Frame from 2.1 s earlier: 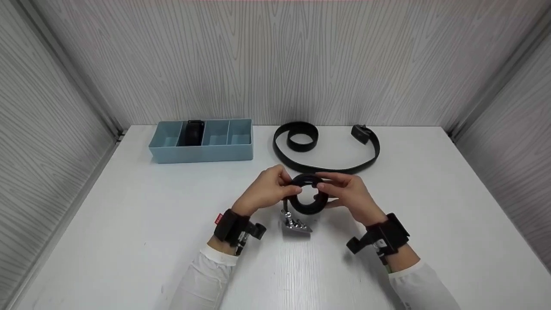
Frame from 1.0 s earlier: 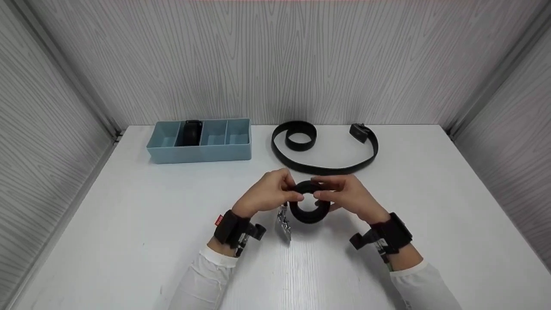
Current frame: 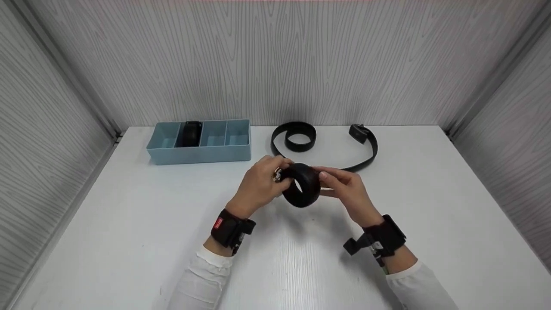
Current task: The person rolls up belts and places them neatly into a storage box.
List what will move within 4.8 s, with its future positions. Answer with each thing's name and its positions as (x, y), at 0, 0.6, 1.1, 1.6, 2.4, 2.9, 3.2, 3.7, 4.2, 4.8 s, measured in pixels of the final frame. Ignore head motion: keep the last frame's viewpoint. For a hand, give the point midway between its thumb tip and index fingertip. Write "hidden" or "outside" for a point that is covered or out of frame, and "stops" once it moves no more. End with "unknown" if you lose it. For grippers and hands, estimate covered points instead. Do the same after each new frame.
black belt with silver buckle: (300, 185) (311, 195) (303, 199) (305, 195) (245, 137) (214, 124) (216, 130) (210, 133) stops
black belt with dark buckle: (322, 149) (322, 149) (322, 149) (322, 149) (322, 149) (322, 149) (322, 149) (322, 149) (322, 149) (320, 186)
left hand: (289, 170) (303, 176) (300, 177) (306, 175) (242, 121) (208, 111) (212, 120) (236, 116) (289, 146) (304, 215)
right hand: (312, 168) (307, 176) (305, 179) (307, 177) (314, 166) (310, 171) (309, 173) (307, 175) (307, 180) (323, 175)

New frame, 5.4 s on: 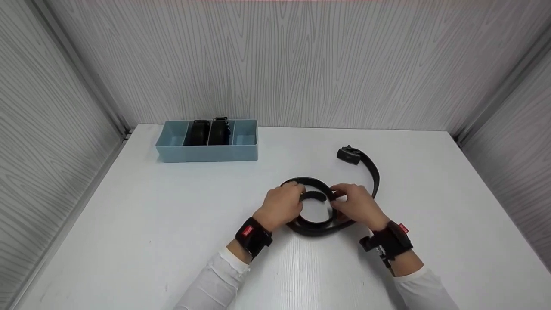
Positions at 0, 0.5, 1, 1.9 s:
left hand: (297, 195) (300, 191) (299, 178) (301, 183)
right hand: (326, 191) (322, 178) (315, 181) (310, 186)

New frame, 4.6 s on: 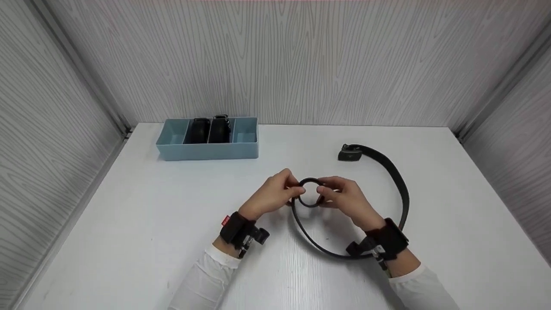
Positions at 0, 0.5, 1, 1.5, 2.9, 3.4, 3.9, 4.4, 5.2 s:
black belt with dark buckle: (330, 203) (324, 206) (321, 201) (321, 202) (323, 204) (323, 196) (322, 201) (321, 196) (321, 196)
right hand: (312, 182) (301, 187) (303, 178) (305, 181) (305, 183) (310, 174) (305, 182) (308, 176) (309, 174)

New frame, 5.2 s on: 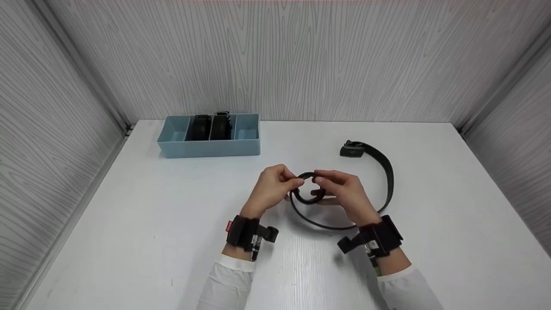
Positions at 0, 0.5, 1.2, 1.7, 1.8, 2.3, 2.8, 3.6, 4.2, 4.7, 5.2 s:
right hand: (312, 171) (309, 175) (307, 180) (311, 172) (309, 175) (311, 172) (307, 182) (306, 179) (310, 173) (310, 172) (306, 179)

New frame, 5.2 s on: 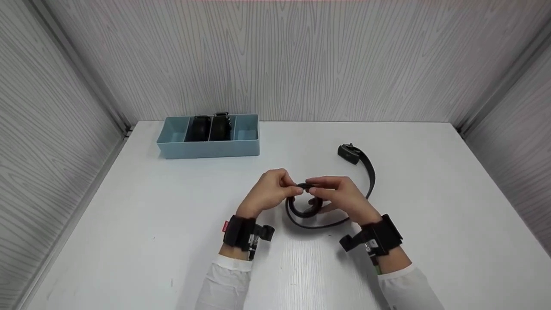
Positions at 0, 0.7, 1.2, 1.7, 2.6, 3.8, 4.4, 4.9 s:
black belt with dark buckle: (315, 200) (315, 193) (315, 193) (313, 194) (313, 193) (313, 194) (312, 194) (313, 189)

